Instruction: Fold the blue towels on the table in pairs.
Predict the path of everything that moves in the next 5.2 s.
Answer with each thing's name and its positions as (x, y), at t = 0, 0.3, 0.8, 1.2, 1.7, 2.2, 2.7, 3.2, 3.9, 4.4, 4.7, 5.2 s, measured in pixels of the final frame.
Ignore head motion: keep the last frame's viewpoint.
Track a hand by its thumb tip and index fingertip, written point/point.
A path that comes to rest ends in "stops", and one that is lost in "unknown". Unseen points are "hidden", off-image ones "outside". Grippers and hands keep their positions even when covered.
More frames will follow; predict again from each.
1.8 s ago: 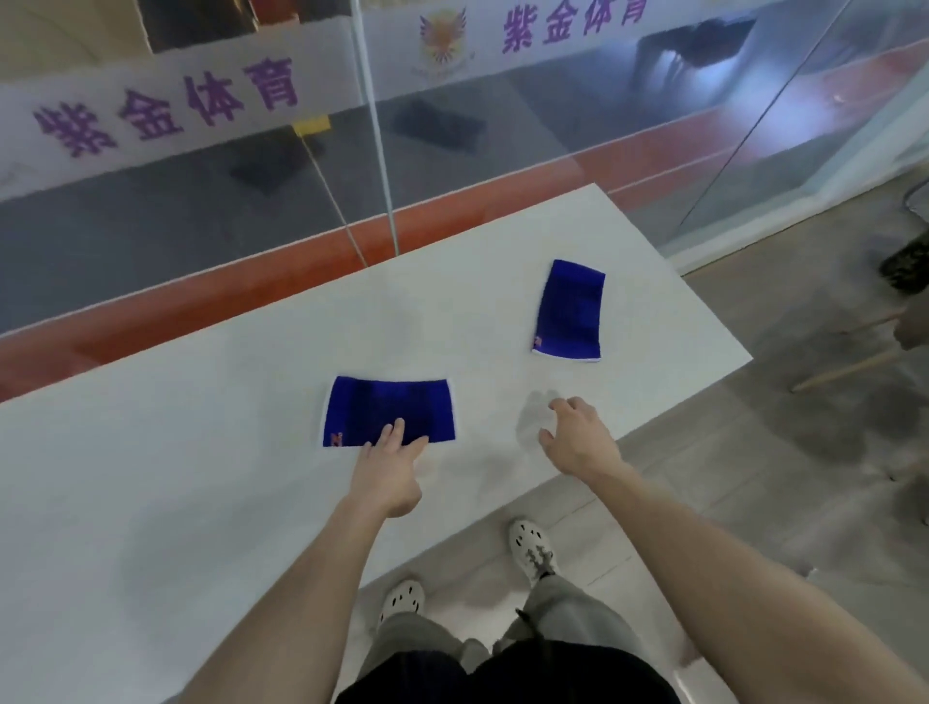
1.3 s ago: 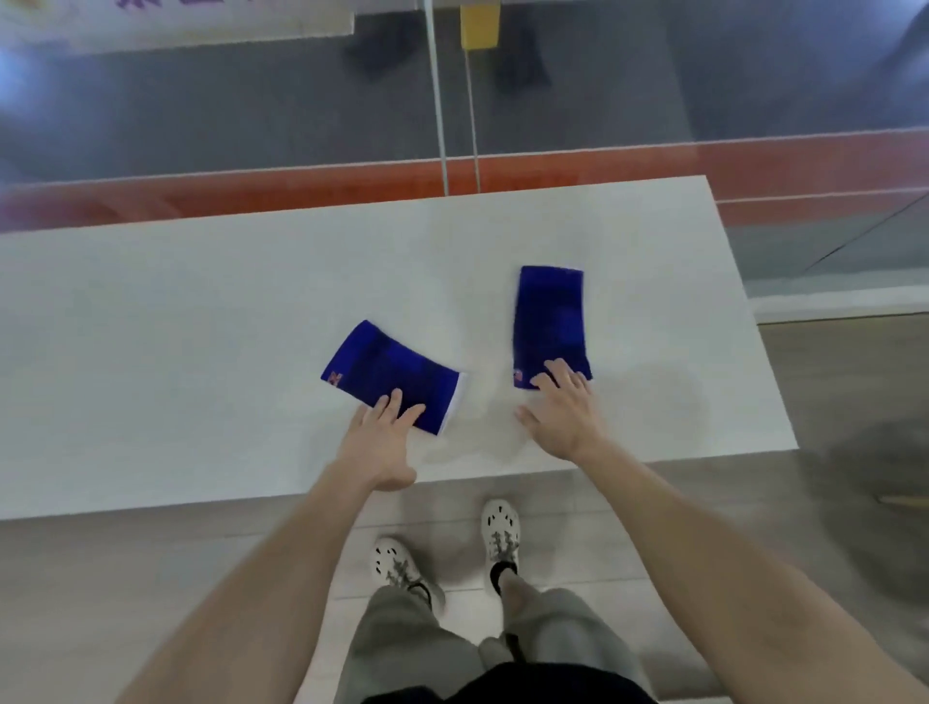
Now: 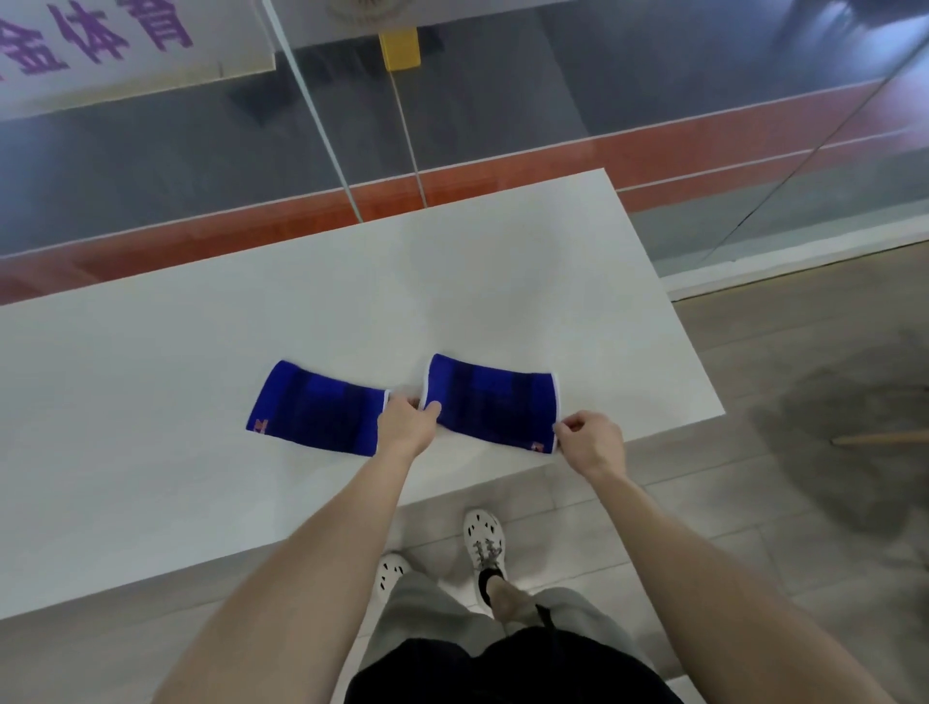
blue towel with white edges: (321, 411) (321, 411) (321, 411) (321, 411) (321, 411) (321, 411) (321, 411) (321, 411) (296, 413) (187, 410) (109, 429) (35, 526)
blue towel with white edges: (492, 404) (478, 405) (328, 424) (280, 413) (287, 419) (306, 384) (318, 421) (322, 412) (323, 417) (244, 411) (194, 419) (144, 491)
left hand: (434, 407)/(424, 418) (436, 409)/(439, 396) (326, 380)/(326, 368) (263, 425)/(279, 443) (257, 410)/(263, 409) (234, 374)/(245, 367) (258, 431)/(258, 424) (258, 413)/(259, 411) (296, 403)/(289, 397) (236, 408)/(256, 384) (168, 359)/(189, 378) (160, 491)/(178, 456)
right hand: (561, 426)/(558, 433) (530, 419)/(538, 422) (353, 379)/(356, 374) (308, 376)/(289, 366) (375, 416)/(356, 426) (382, 373)/(393, 363) (395, 416)/(392, 403) (397, 426)/(401, 420) (397, 426)/(400, 394) (307, 396)/(307, 387) (258, 388)/(267, 392) (242, 441)/(248, 431)

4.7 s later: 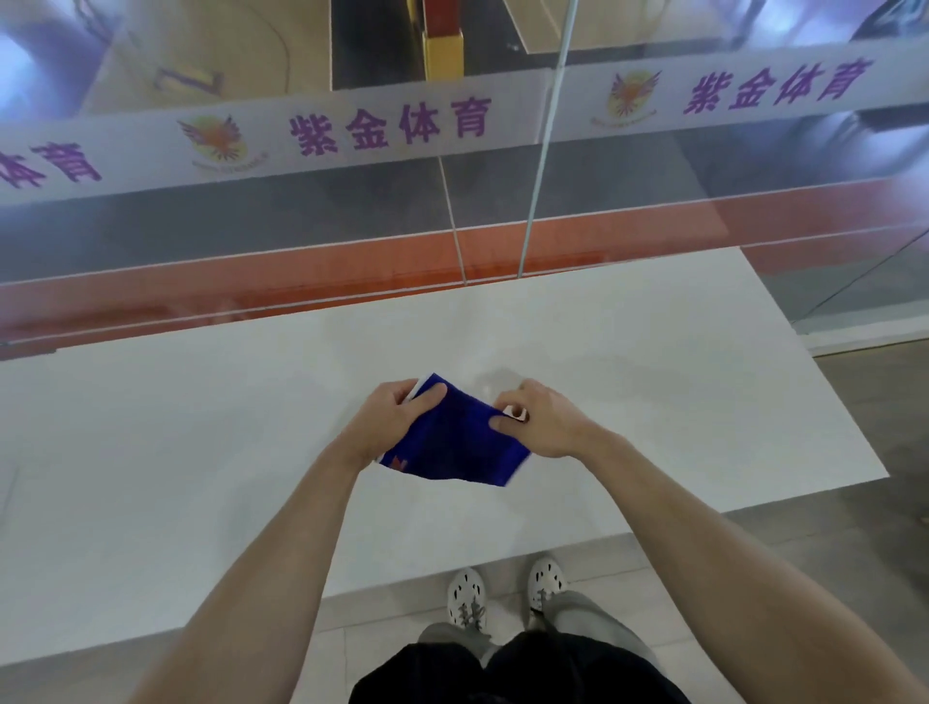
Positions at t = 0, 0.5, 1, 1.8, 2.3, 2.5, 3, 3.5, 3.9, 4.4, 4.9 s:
blue towel with white edges: (454, 438) (437, 561) (481, 681) outside outside outside outside outside outside outside outside
blue towel with white edges: (454, 438) (435, 499) (447, 556) outside outside outside outside outside outside outside outside
left hand: (442, 383)/(444, 402) (462, 500)/(466, 470) (440, 577)/(428, 554) outside outside outside outside outside outside outside outside
right hand: (493, 416)/(494, 420) (487, 462)/(491, 454) (480, 519)/(443, 492) (96, 669)/(143, 636) outside outside outside outside outside outside outside

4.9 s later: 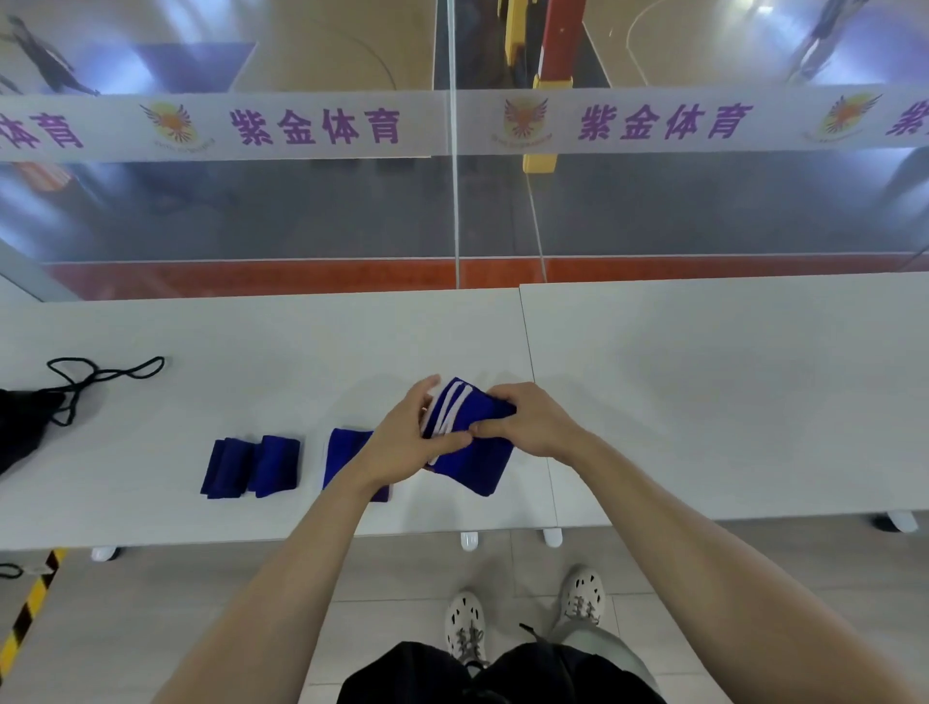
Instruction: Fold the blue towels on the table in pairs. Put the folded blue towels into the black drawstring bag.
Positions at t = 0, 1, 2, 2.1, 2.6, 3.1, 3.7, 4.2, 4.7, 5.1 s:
blue towel with white edges: (470, 440) (430, 465) (407, 454) stops
blue towel with white edges: (470, 440) (429, 464) (396, 453) stops
black drawstring bag: (20, 425) (20, 425) (20, 425) (20, 425) (20, 425) outside (55, 364) (261, 342) (265, 348) (280, 359)
left hand: (467, 428)/(449, 386) (337, 509)/(364, 456) (310, 532)/(312, 514) (268, 538)/(270, 519) outside outside outside/(20, 334) (199, 349)/(224, 305) (237, 343)/(227, 335) (240, 381)/(287, 326)
right hand: (472, 428)/(477, 415) (433, 478)/(433, 445) (392, 479)/(401, 479) (358, 478)/(368, 472) (73, 448)/(90, 451) outside (163, 304)/(161, 323) (324, 305)/(352, 284) (333, 334)/(331, 314) (301, 379)/(317, 341)

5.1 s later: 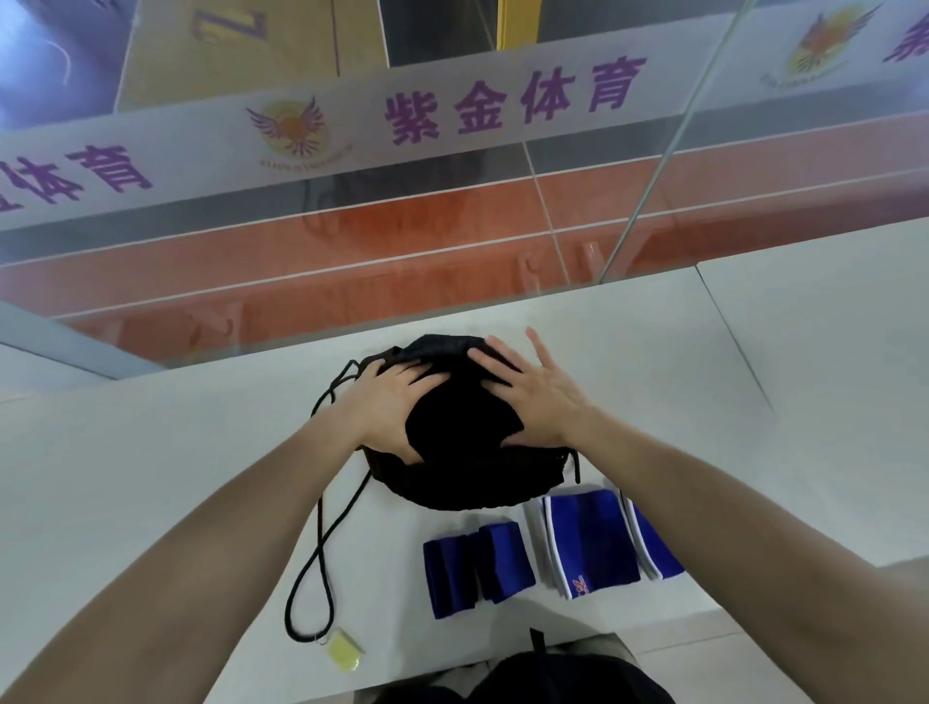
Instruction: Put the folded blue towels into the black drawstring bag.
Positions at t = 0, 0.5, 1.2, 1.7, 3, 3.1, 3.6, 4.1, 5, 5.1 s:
small folded blue towel: (450, 575) (450, 575) (450, 575) (450, 575) (403, 585) (383, 583) (364, 574) (365, 578) (439, 452) (449, 430)
small folded blue towel: (504, 560) (504, 560) (504, 560) (504, 560) (480, 558) (480, 559) (455, 557) (402, 575) (444, 445) (452, 425)
left hand: (428, 462)/(446, 371) (426, 480)/(439, 415) (437, 473)/(444, 437) (428, 417)/(417, 433) (429, 577)/(390, 554) (406, 566)/(368, 546) (372, 557)/(351, 539) (379, 571)/(385, 545) (450, 422)/(440, 420) (460, 402)/(451, 403)
right hand: (495, 443)/(485, 383) (516, 427)/(506, 389) (536, 395)/(526, 380) (527, 419)/(515, 418) (493, 569)/(514, 557) (485, 563)/(508, 559) (448, 563)/(481, 554) (403, 585)/(416, 553) (547, 419)/(574, 402) (551, 403)/(583, 374)

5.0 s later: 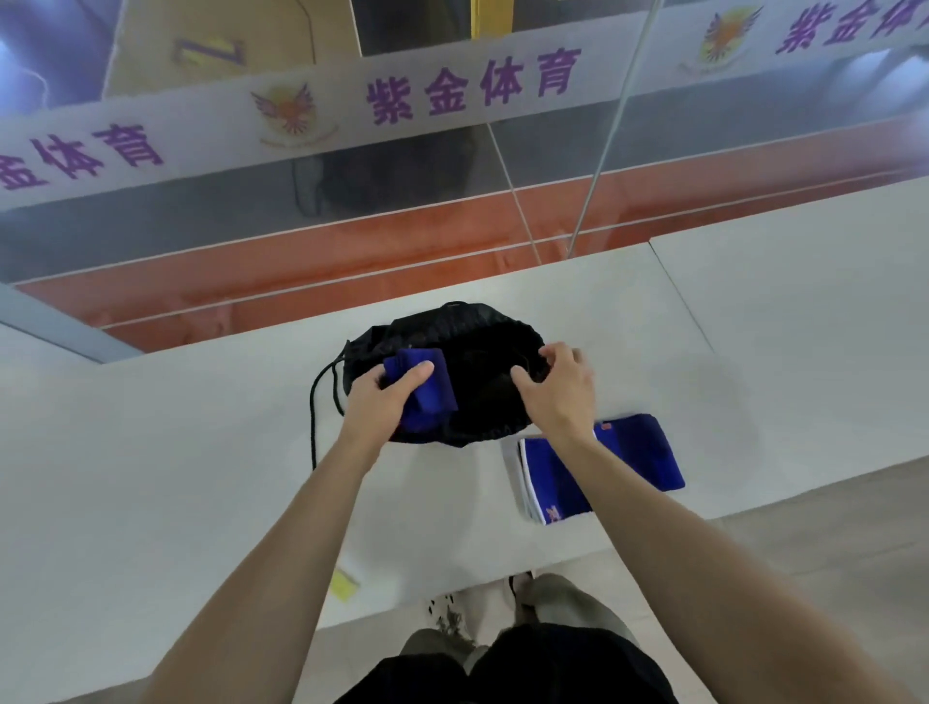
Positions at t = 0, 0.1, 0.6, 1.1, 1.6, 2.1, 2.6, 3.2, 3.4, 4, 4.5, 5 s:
blue towel with white edges: (644, 449) (644, 449) (644, 449) (644, 449) (644, 449) (644, 449) (644, 449) (643, 461) (665, 462) (671, 464) (648, 465) (637, 474)
blue towel with white edges: (644, 449) (644, 449) (644, 449) (644, 449) (644, 449) (644, 449) (644, 449) (647, 462) (669, 462) (676, 465) (652, 466) (641, 475)
folded pair of blue towels with white edges: (553, 479) (553, 479) (553, 479) (553, 479) (553, 479) (553, 479) (553, 479) (546, 474) (552, 477) (561, 482) (547, 516) (550, 521)
small folded blue towel: (421, 390) (429, 373) (466, 370) (467, 382) (479, 368) stops
small folded blue towel: (425, 388) (432, 372) (466, 370) (468, 382) (479, 369) stops
black drawstring bag: (457, 372) (457, 372) (455, 393) (441, 386) stops
left hand: (429, 364)/(421, 369) (438, 350)/(431, 355) (483, 366)/(461, 361) (483, 362)/(459, 374) (478, 380)/(474, 357) (484, 394)/(482, 372) (537, 420)/(545, 414) (545, 483)/(509, 490) (548, 485)/(520, 490) (550, 492)/(535, 495) (556, 548)/(544, 559) (560, 550)/(548, 542)
right hand: (517, 367)/(541, 354) (521, 355)/(548, 330) (506, 398)/(500, 336) (508, 386)/(491, 308) (508, 389)/(503, 317) (520, 391)/(525, 350) (630, 427)/(636, 423) (641, 473)/(653, 467) (667, 470)/(673, 460) (671, 479)/(681, 459) (645, 488)/(649, 462) (633, 490)/(642, 452)

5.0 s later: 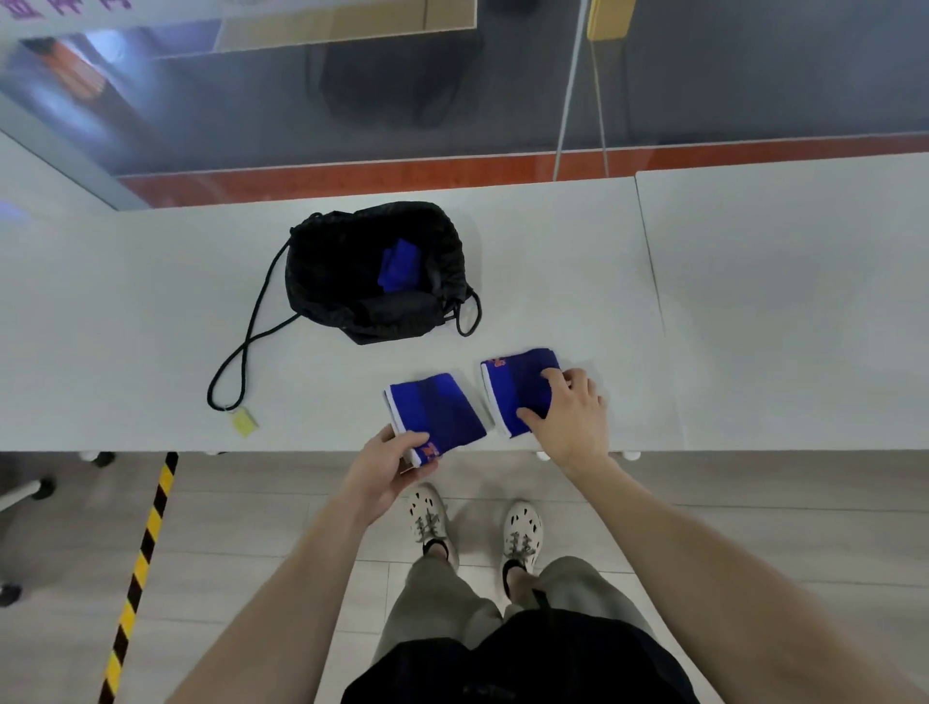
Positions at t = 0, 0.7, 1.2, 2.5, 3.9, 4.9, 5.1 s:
blue towel with white edges: (521, 389) (527, 391) (524, 395) (523, 394) (368, 265) (331, 256) (329, 265)
blue towel with white edges: (521, 389) (527, 391) (524, 395) (523, 394) (368, 265) (331, 256) (329, 265)
folded pair of blue towels with white edges: (434, 417) (525, 397) (527, 398) (524, 395) (383, 275) (344, 264) (339, 272)
black drawstring bag: (376, 271) (376, 271) (376, 271) (376, 271) (387, 283) (340, 279) (338, 281)
left hand: (429, 440)/(427, 434) (504, 403)/(488, 410) (529, 410)/(501, 400) (509, 396)/(487, 389) (322, 282)/(326, 272) (277, 257)/(279, 221) (298, 273)/(294, 237)
right hand: (525, 410)/(549, 379) (549, 387)/(560, 387) (545, 392)/(563, 390) (531, 400)/(547, 402) (371, 279)/(395, 270) (346, 272)/(365, 258) (337, 279)/(362, 276)

